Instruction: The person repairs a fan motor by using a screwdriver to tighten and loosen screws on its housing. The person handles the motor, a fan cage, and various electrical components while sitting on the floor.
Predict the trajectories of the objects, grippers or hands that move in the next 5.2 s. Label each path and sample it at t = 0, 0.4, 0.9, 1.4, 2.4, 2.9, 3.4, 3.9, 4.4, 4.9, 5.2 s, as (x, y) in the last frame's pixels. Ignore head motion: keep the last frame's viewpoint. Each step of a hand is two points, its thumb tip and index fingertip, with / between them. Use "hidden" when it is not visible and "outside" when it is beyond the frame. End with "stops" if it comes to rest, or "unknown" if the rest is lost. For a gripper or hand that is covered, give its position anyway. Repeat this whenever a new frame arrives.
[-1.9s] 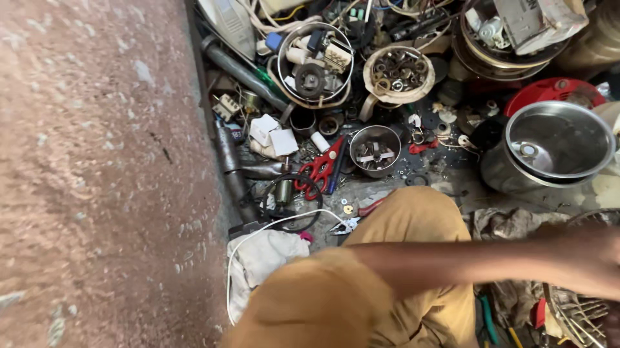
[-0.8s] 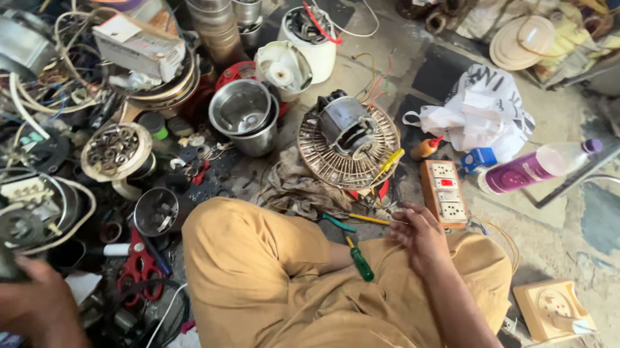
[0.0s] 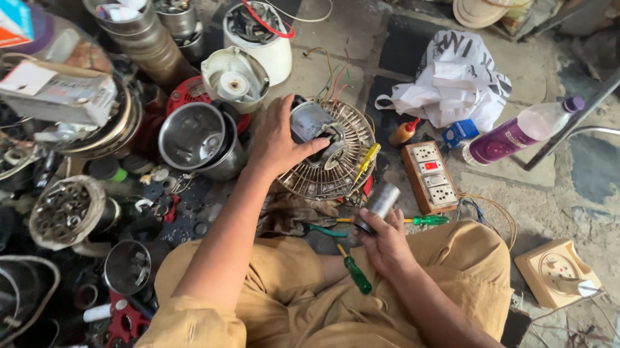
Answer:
grey metal fan motor: (316, 128) (322, 131) (299, 124) (297, 120) (305, 134) (306, 134) (306, 131) stops
steel cylinder: (379, 206) (387, 157) (381, 156) (388, 124) (338, 155) hidden hidden hidden (346, 149) (384, 157) (385, 184)
left hand: (323, 141)/(288, 93) (347, 134)/(296, 98) (312, 114)/(267, 92) (294, 108)/(254, 94) (304, 134)/(263, 101) (305, 136)/(264, 102) (305, 137)/(264, 102) (303, 137)/(263, 101) (297, 131)/(264, 101) (296, 127)/(269, 109) (310, 128)/(281, 103)
right hand: (370, 209)/(373, 202) (382, 164)/(379, 162) (371, 162)/(377, 155) (346, 132)/(380, 113) (342, 152)/(351, 147) (334, 152)/(338, 164) (307, 152)/(325, 115) (302, 155)/(326, 113) (341, 159)/(360, 131) (369, 167)/(384, 169) (378, 185)/(378, 191)

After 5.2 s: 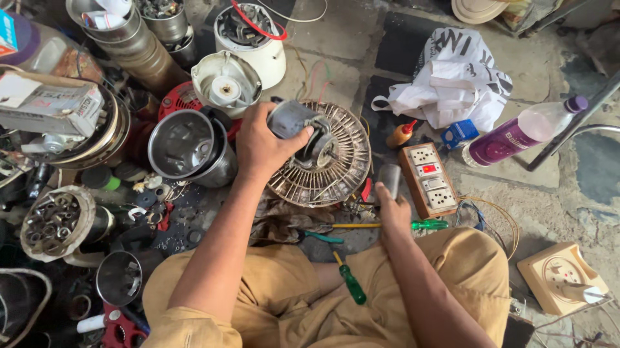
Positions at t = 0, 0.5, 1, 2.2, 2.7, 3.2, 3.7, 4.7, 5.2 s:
grey metal fan motor: (301, 130) (301, 113) (311, 122) (309, 114) (321, 121) stops
steel cylinder: (388, 183) (362, 191) (356, 193) (359, 202) stops
short green-handled screwdriver: (349, 278) (349, 278) (349, 278) (362, 245) (323, 122) (307, 107) (299, 109) (295, 116) (303, 115)
left hand: (309, 129)/(278, 104) (319, 153)/(323, 123) (314, 164)/(326, 140) (295, 181)/(294, 179) (283, 165)/(277, 145) (310, 156)/(303, 143) stops
right hand: (381, 184)/(382, 190) (352, 194)/(372, 200) (365, 218)/(367, 207) (370, 242)/(372, 227) (344, 106)/(354, 76) (325, 91)/(326, 57) (323, 93)/(320, 65) (328, 55)/(321, 94) (338, 47)/(326, 92)

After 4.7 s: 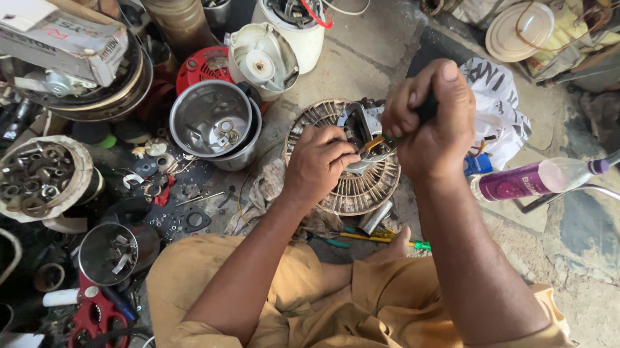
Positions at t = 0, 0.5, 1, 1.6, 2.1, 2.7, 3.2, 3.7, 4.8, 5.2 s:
grey metal fan motor: (364, 133) (364, 129) (361, 130) (356, 130) (353, 127) (360, 124) (355, 124) (360, 122) (369, 136) (368, 138)
short green-handled screwdriver: (399, 129) (402, 126) (400, 131) (391, 135) (392, 127) (398, 123) (391, 123) (399, 101) (399, 83) (393, 83)
left hand: (357, 158)/(352, 151) (359, 160)/(354, 150) (363, 160)/(358, 153) (362, 159)/(358, 151) (361, 159)/(357, 149) (365, 160)/(358, 146) (367, 157)/(356, 145) (361, 153)/(358, 146) (349, 151)/(345, 144) (334, 124)/(337, 115)
right hand: (455, 71)/(419, 108) (460, 65)/(420, 106) (470, 65)/(422, 106) (466, 77)/(416, 109) (424, 102)/(425, 101) (415, 131)/(408, 101) (408, 136)/(406, 99) (403, 113)/(398, 100) (418, 58)/(426, 34) (395, 53)/(413, 30)

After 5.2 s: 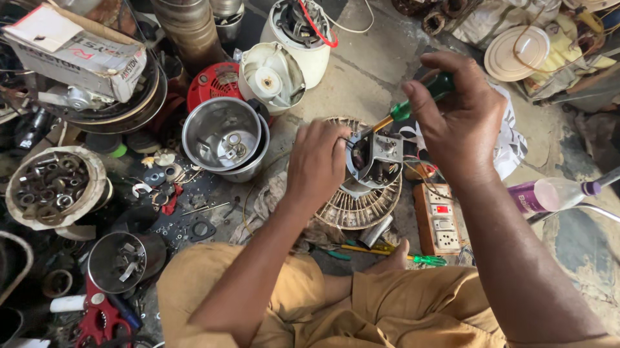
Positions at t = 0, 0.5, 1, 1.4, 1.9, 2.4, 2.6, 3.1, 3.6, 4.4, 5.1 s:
short green-handled screwdriver: (402, 110) (397, 111) (399, 112) (400, 104) (393, 101) (397, 109) (396, 106) (400, 109) (398, 108) (389, 109) (402, 109)
left hand: (343, 149)/(346, 140) (343, 140)/(362, 125) (349, 139)/(364, 125) (352, 143)/(363, 122) (350, 137)/(364, 128) (350, 138)/(364, 129) (352, 140)/(364, 126) (353, 144)/(368, 129) (367, 143)/(362, 136) stops
right hand: (407, 87)/(425, 66) (406, 79)/(427, 83) (412, 77)/(432, 86) (456, 53)/(428, 89) (395, 92)/(399, 73) (398, 109)/(404, 80) (399, 99)/(411, 83) (401, 95)/(426, 81) (405, 70)/(409, 80) (418, 54)/(396, 74) (450, 45)/(414, 69)

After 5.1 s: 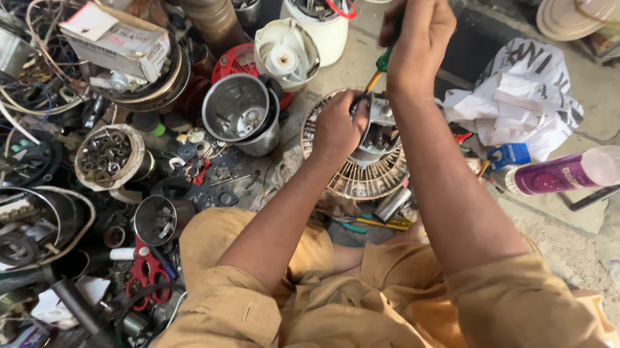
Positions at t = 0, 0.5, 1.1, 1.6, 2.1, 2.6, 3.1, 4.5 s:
grey metal fan motor: (374, 130) (378, 126) (378, 126) (379, 124) (380, 122) (378, 122) (374, 120) (374, 118)
short green-handled screwdriver: (385, 61) (387, 66) (379, 62) (384, 56) (383, 63) (385, 57) (388, 41) (453, 59)
left hand: (364, 103)/(360, 97) (365, 102)/(360, 96) (365, 101)/(359, 96) (365, 99)/(359, 95) (366, 99)/(360, 93) (365, 98)/(360, 93) (361, 97)/(359, 90) (356, 85)/(349, 84)
right hand: outside/(394, 17) outside/(391, 19) (369, 43)/(376, 26) (378, 47)/(381, 23) (373, 53)/(380, 27) (380, 57)/(386, 22) (406, 37)/outside (453, 54)/(473, 20)

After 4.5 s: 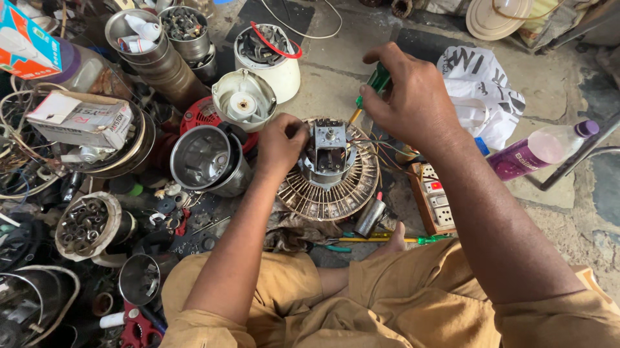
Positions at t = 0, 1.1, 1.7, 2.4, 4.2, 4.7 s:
grey metal fan motor: (327, 151) (329, 157) (330, 157) (332, 162) (341, 168) (337, 166)
short green-handled screwdriver: (367, 95) (363, 87) (359, 95) (355, 99) hidden (357, 105)
left hand: (304, 125)/(298, 126) (350, 113)/(347, 112) (347, 121)/(346, 119) (348, 129)/(342, 124) (347, 125)/(350, 116) (350, 130)/(347, 122)
right hand: (366, 90)/(373, 61) (360, 82)/(368, 63) (356, 49)/(350, 66) (373, 34)/(361, 70) unknown

